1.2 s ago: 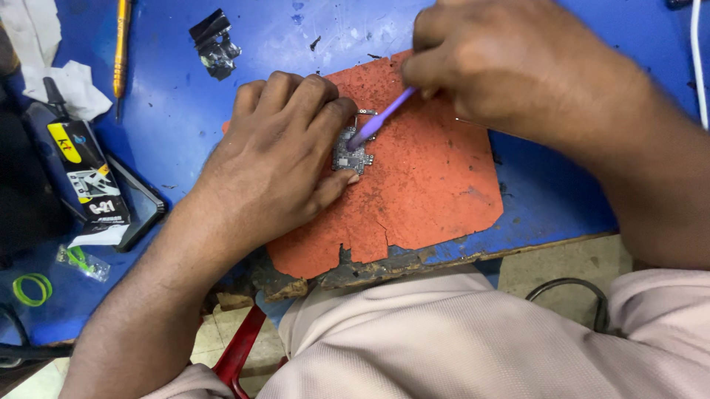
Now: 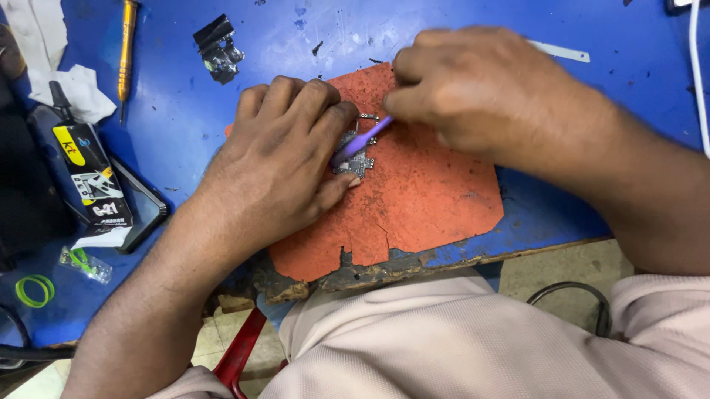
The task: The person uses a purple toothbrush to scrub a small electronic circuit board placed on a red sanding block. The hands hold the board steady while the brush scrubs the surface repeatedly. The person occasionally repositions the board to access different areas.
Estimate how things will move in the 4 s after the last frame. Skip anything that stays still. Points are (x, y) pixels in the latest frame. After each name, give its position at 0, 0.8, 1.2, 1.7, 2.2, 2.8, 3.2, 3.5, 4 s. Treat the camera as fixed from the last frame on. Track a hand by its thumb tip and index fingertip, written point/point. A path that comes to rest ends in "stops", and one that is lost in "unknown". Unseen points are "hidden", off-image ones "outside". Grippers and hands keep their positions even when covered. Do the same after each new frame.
purple toothbrush: (375, 130) (377, 139) (385, 121) (367, 147) (383, 112) (375, 134) (387, 107) (385, 106) (365, 148)
left hand: (347, 186)/(348, 113) (347, 186)/(348, 112) (346, 189)/(349, 113) (349, 191)/(350, 114) (347, 192)/(350, 113) (340, 191)/(355, 116) (336, 192)/(369, 108) (337, 192)/(368, 95) (337, 189)/(357, 114)
right hand: (430, 116)/(404, 105) (431, 123)/(409, 113) (437, 112)/(416, 99) (430, 124)/(403, 114) (439, 108)/(415, 94) (435, 117)/(407, 109) (434, 93)/(408, 85) (441, 102)/(411, 93) (428, 127)/(398, 121)

